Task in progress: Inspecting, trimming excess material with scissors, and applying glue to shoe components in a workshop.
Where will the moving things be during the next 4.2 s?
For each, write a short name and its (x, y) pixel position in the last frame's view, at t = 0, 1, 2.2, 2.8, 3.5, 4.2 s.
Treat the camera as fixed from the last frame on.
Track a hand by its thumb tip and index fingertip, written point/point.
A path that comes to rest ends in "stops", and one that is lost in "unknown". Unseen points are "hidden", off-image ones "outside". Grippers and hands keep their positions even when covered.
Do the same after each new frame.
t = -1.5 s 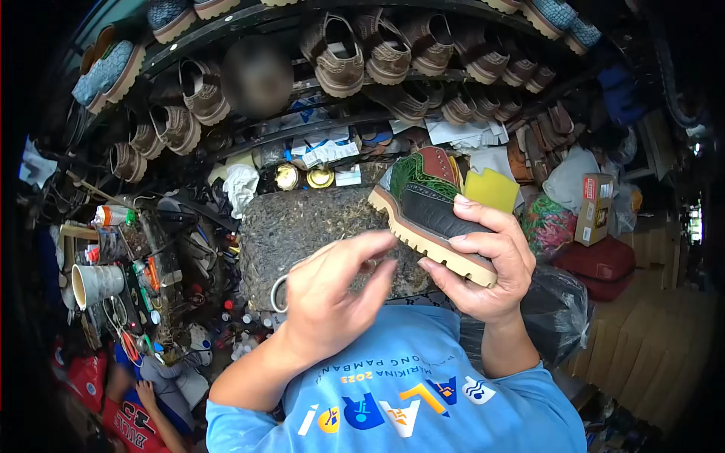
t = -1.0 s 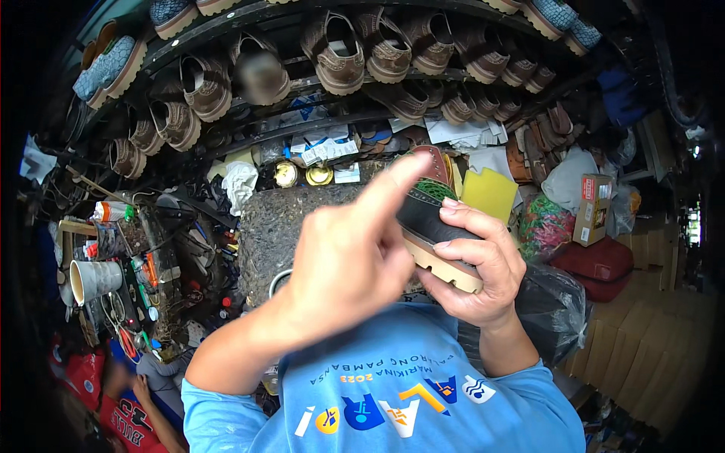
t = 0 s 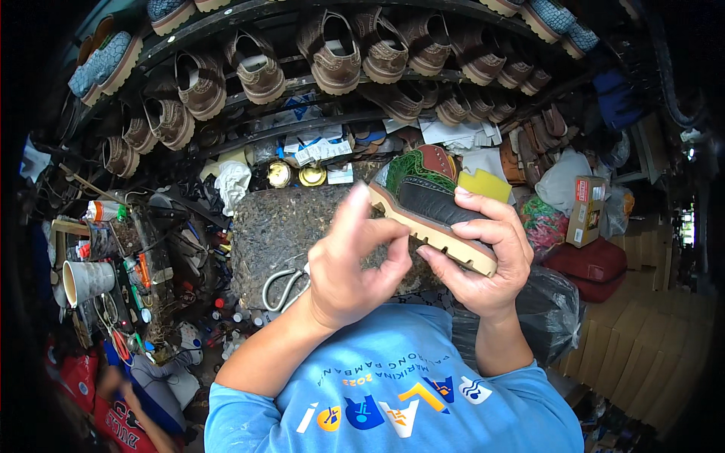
green, black and brown shoe with tan sole: (428, 208) (443, 203) (444, 204) (444, 204) (445, 204) (430, 218)
metal scissors with gray handles: (290, 287) (300, 275) (359, 279) (361, 281) (318, 259) (285, 281)
left hand: (395, 237)/(349, 179) (286, 315)/(282, 280) (323, 323)/(349, 267) (322, 330)/(350, 273) (306, 299)/(311, 255) (388, 243)/(379, 192)
right hand: (425, 247)/(456, 228) (441, 240)/(476, 220) (440, 243)/(475, 223) (440, 244)/(475, 226) (439, 247)/(477, 227) (421, 267)/(451, 247)

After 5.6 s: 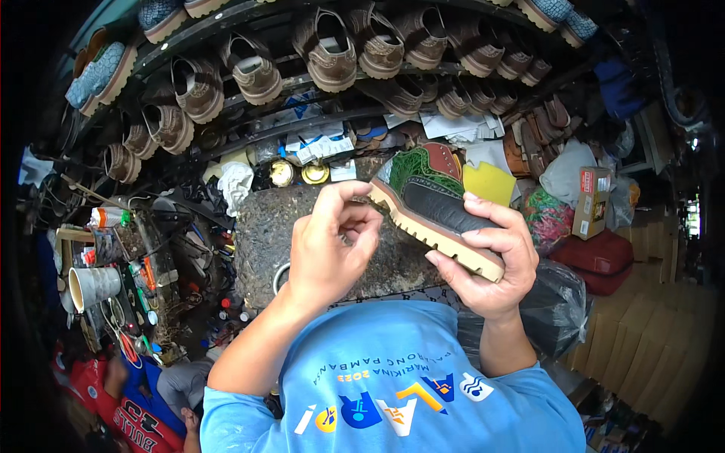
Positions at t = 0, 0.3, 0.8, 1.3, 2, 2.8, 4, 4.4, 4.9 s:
green, black and brown shoe with tan sole: (434, 208) (444, 210) (449, 211) (451, 210) (451, 210) (454, 209) (443, 215) (445, 214) (438, 214)
metal scissors with gray handles: (282, 279) (328, 261) (349, 275) (370, 279) (350, 271) (364, 261) (296, 279) stops
left hand: (375, 226)/(359, 184) (323, 276)/(322, 250) (315, 316)/(327, 268) (331, 319)/(356, 271) (322, 312)/(340, 266) (324, 296)/(351, 252) (403, 237)/(403, 206) (398, 232)/(387, 179) (399, 241)/(378, 171)
right hand: (431, 261)/(463, 244) (444, 254)/(481, 236) (453, 256)/(494, 237) (450, 254)/(489, 237) (451, 256)/(492, 237) (455, 252)/(496, 233) (444, 266)/(483, 247) (444, 264)/(483, 246) (436, 265)/(472, 247)

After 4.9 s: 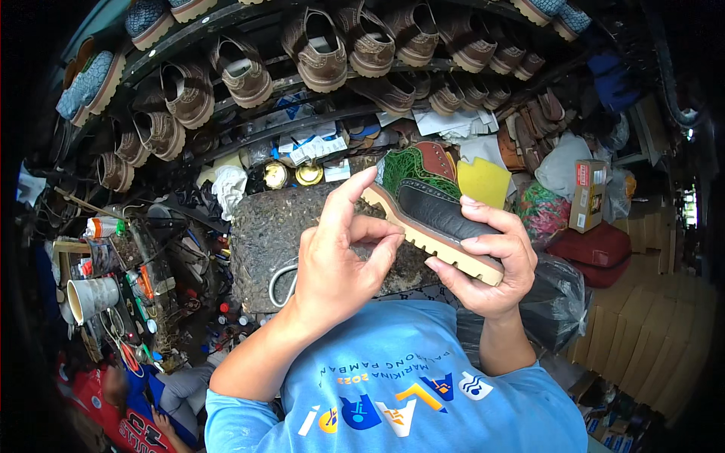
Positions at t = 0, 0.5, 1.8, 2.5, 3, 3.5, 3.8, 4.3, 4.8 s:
green, black and brown shoe with tan sole: (431, 210) (442, 202) (452, 203) (441, 210) (439, 211) stops
metal scissors with gray handles: (285, 283) (285, 283) (314, 268) (339, 280) (360, 281) (356, 282) (356, 283) (351, 282) (356, 275)
left hand: (391, 239)/(367, 168) (379, 220)/(354, 169) (299, 294)/(300, 262) (315, 323)/(325, 274) (332, 325)/(351, 276) (327, 324)/(346, 277) (330, 327)/(350, 279) (326, 320)/(340, 275) (326, 317)/(346, 271)
right hand: (431, 262)/(466, 242) (447, 245)/(488, 224) (472, 250)/(516, 230) (466, 255)/(510, 232) (459, 256)/(502, 231) (457, 260)/(500, 235) stops

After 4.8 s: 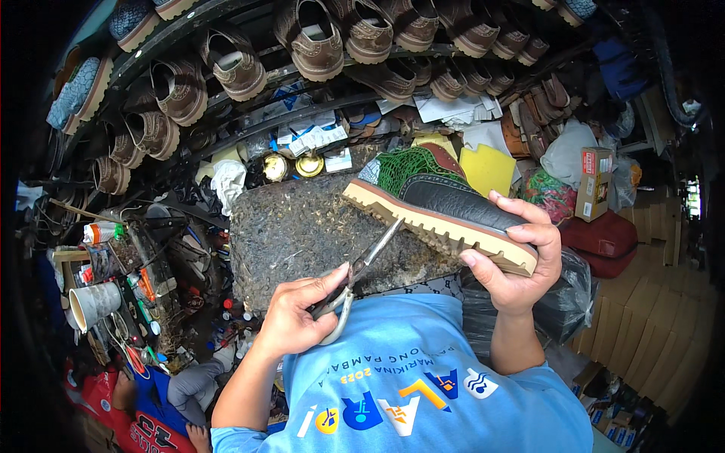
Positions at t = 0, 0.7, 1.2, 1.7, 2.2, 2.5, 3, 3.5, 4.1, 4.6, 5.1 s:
green, black and brown shoe with tan sole: (438, 206) (436, 205) (438, 204) (438, 203) (438, 205) (438, 205) (433, 205) (446, 199) (438, 209) (428, 193) (408, 188)
metal scissors with gray handles: (357, 271) (356, 270) (360, 265) (354, 261) (358, 265) (347, 265) (283, 281) (283, 281) (283, 281) (306, 274) (63, 305)
left hand: (327, 314)/(347, 267) (327, 309)/(344, 264) (338, 297)/(354, 255) (339, 297)/(351, 255) (335, 304)/(349, 258) (332, 302)/(340, 257) (367, 228)/(360, 202) (391, 206)/(371, 156) (382, 220)/(356, 149) (302, 303)/(301, 280) (61, 321)/(59, 311)
right hand: (462, 257)/(510, 232) (465, 256)/(512, 232) (470, 250)/(517, 225) (473, 248)/(518, 223) (472, 251)/(518, 227) (474, 251)/(520, 228) (469, 250)/(516, 224) (474, 234)/(520, 205) (448, 260)/(496, 232) (482, 219)/(519, 190) (490, 190)/(498, 138)

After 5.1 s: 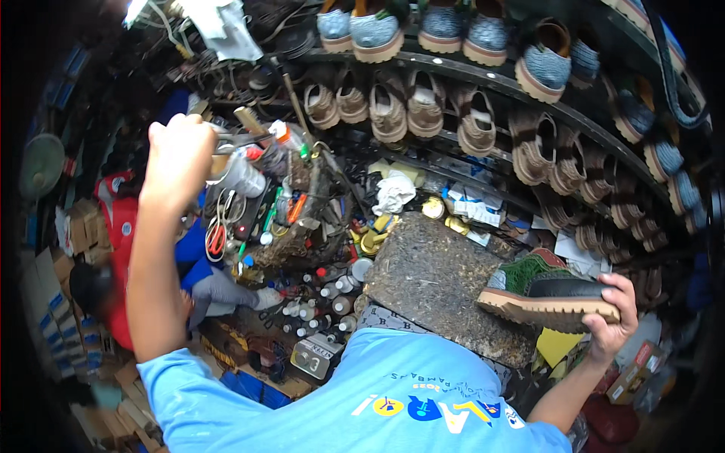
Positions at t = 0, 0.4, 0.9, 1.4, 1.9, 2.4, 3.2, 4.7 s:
green, black and brown shoe with tan sole: (546, 294) (555, 311) (568, 292) (581, 303) (507, 254) outside hidden hidden
metal scissors with gray handles: (221, 147) (232, 145) (245, 142) stops
left hand: (206, 154)/(210, 145) (221, 114)/(220, 117) (447, 239)/(444, 161) (509, 319)/(504, 255) (445, 290)/(416, 226) outside (235, 251)/(234, 246) (219, 243)/(221, 242)
right hand: (585, 322)/(606, 295) (585, 314)/(604, 310) (631, 333)/(638, 327) (654, 352)/(661, 298) (604, 283)/(622, 267) (484, 250)/(500, 233) (454, 262)/(478, 238) (462, 265)/(476, 247)

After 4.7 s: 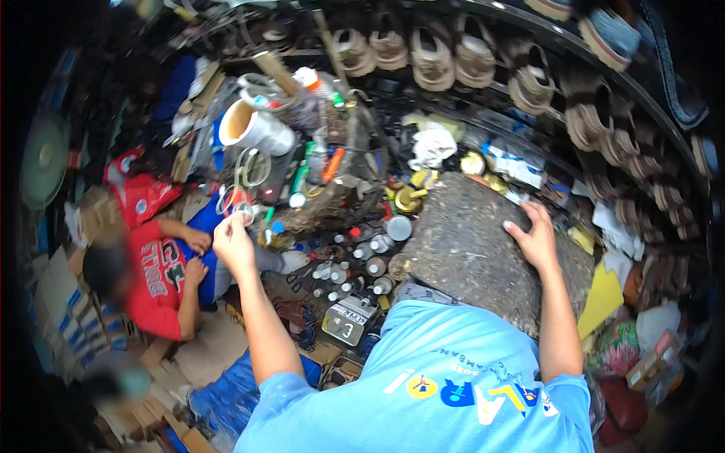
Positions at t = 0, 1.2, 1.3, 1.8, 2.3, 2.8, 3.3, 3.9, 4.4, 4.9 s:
small round white cap: (241, 215) (446, 258) (446, 258) (446, 258) (446, 258) (446, 258) (446, 258) (446, 258) (465, 236) (498, 261)
small orange and white pack: (310, 80) (310, 80) (310, 80) (310, 80) (313, 79) (471, 207) (518, 263) (517, 264) (512, 276) (501, 283)
left hand: (235, 215)/(238, 213) (291, 80)/(289, 76) (291, 79)/(289, 77) (296, 81)/(288, 78) (301, 66)/(289, 56) (460, 219)/(464, 184) (467, 269)/(485, 226) (454, 252)/(448, 213) (447, 253)/(456, 222) (439, 231)/(441, 186)
right hand: (505, 225)/(518, 205) (473, 261)/(468, 251) (472, 260)/(466, 250) (490, 248)/(487, 235) (478, 247)/(478, 248) (551, 226)/(554, 211) (500, 273)/(516, 246) (498, 274)/(516, 249) (498, 281)/(511, 265) (487, 304)/(490, 276)

